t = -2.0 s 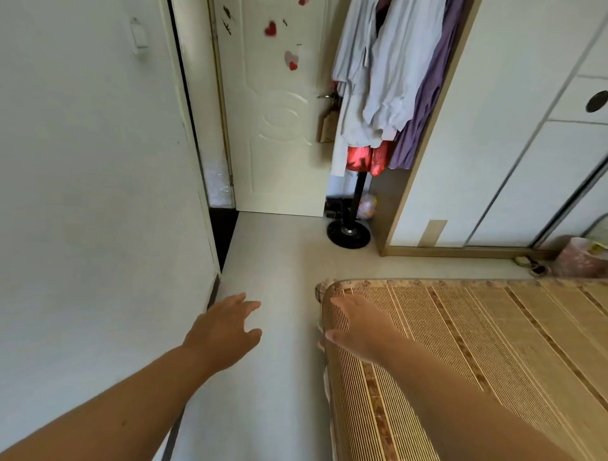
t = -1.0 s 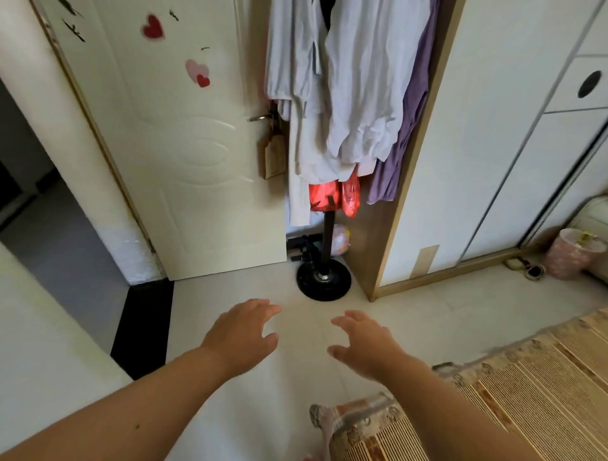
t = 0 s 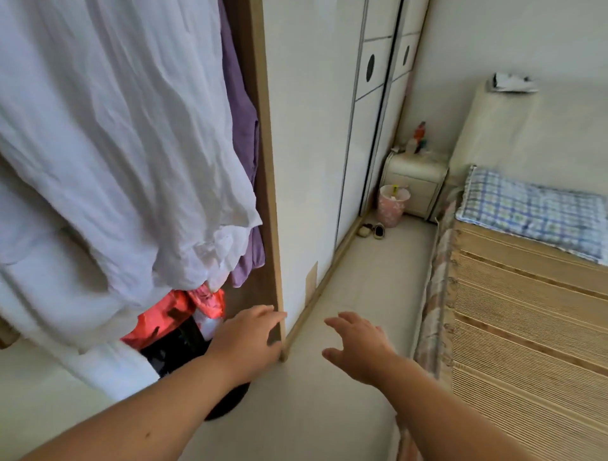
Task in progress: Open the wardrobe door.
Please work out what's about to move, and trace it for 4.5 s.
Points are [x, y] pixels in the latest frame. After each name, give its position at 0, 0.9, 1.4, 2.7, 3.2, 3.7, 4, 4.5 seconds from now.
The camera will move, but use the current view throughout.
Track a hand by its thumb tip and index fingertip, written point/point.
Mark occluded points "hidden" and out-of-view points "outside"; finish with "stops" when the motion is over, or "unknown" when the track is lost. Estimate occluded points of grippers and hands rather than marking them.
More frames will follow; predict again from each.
white sliding wardrobe door: [318, 124] [318, 124] [318, 124] outside outside outside outside outside
left hand: [281, 336]/[287, 306] [359, 110]/[352, 88] [326, 18]/outside outside outside outside outside outside
right hand: [321, 347]/[323, 314] [361, 119]/[356, 96] [335, 2]/outside outside outside outside outside outside

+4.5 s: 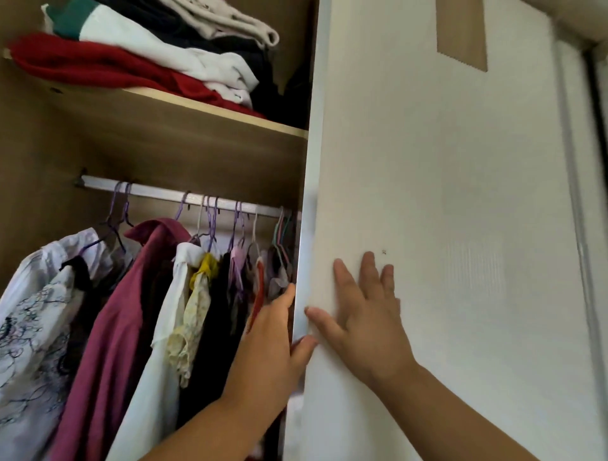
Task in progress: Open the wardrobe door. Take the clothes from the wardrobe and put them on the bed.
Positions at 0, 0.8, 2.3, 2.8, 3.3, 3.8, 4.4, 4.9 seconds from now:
white sliding wardrobe door: [447, 257] [503, 254] [432, 260] stops
white floral blouse on hanger: [38, 356] [38, 356] [38, 356] [38, 356] [33, 376] [70, 362] outside outside
left hand: [317, 331]/[302, 277] [409, 342]/[387, 292] [200, 427]/[207, 350] outside outside outside [41, 302]/[81, 249] [202, 365]/[220, 305]
right hand: [315, 305]/[341, 255] [388, 316]/[413, 269] [219, 382]/[230, 322] outside/[34, 270] [75, 271]/[82, 262] [113, 251]/[118, 249] [202, 315]/[187, 324] outside

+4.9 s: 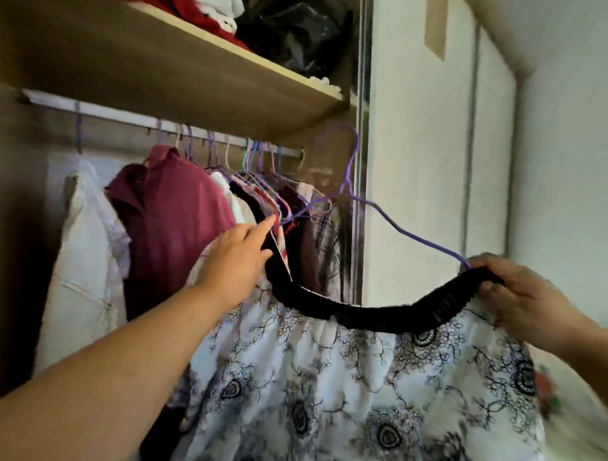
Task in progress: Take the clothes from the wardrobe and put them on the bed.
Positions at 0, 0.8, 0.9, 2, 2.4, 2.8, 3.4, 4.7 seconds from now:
white floral blouse on hanger: [356, 390] outside hidden hidden hidden hidden hidden hidden
white stitched shirt on hanger: [85, 276] [85, 276] [85, 276] [85, 276] [85, 276] [85, 276] [85, 276] [116, 262]
left hand: [268, 249]/[271, 213] outside outside unknown

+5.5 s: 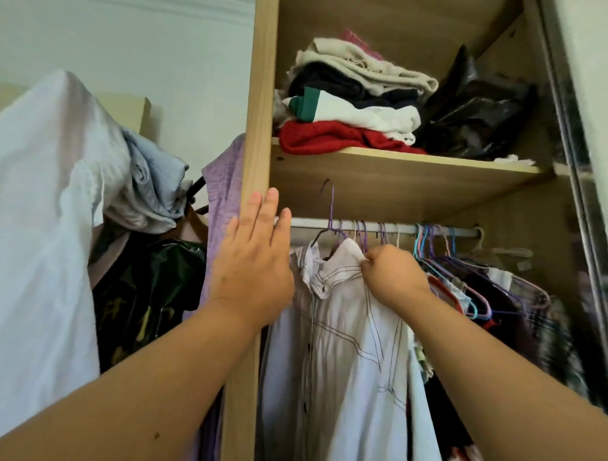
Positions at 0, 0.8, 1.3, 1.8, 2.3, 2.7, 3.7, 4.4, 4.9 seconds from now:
white stitched shirt on hanger: [347, 361] outside hidden hidden hidden hidden hidden hidden hidden
left hand: [280, 258]/[281, 203] outside unknown

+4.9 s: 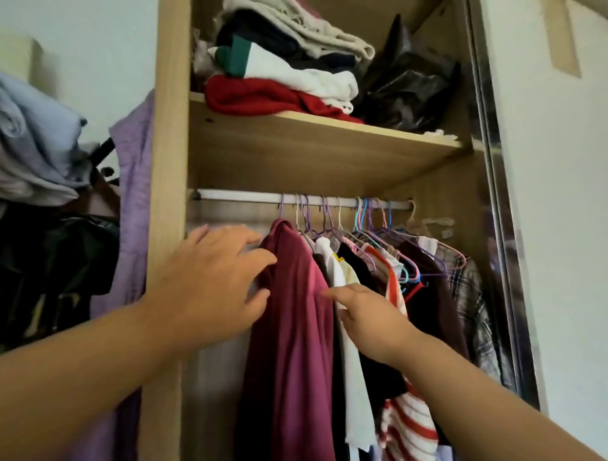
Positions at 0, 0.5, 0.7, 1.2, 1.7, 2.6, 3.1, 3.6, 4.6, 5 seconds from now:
black pants on hanger: [337, 390] [334, 344] [328, 334] [349, 304] [422, 315] hidden hidden hidden hidden hidden
left hand: [267, 293]/[264, 269] [248, 248]/[240, 247] [249, 247]/[236, 248] [248, 242]/[234, 250] [261, 253]/[249, 258] [541, 441]/[535, 377] unknown
right hand: [338, 311]/[315, 291] [313, 252]/[315, 258] [314, 249]/[314, 253] [335, 229]/[337, 237] [419, 215]/[422, 225] unknown

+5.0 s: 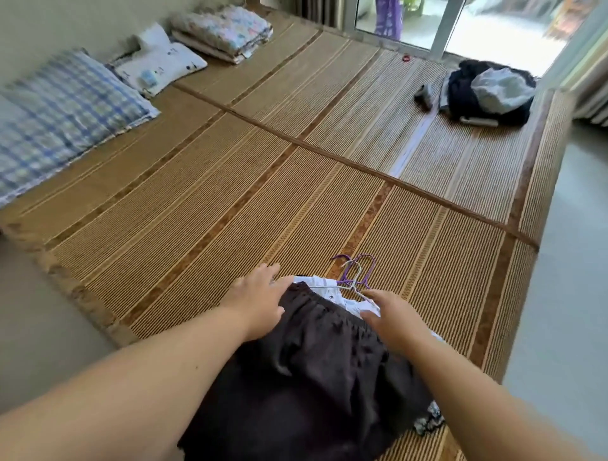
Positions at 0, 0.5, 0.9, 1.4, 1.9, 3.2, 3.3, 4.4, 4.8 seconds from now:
black pants on hanger: [309, 380] outside stops
left hand: [283, 302]/[291, 268] outside unknown
right hand: [360, 310]/[360, 288] outside unknown

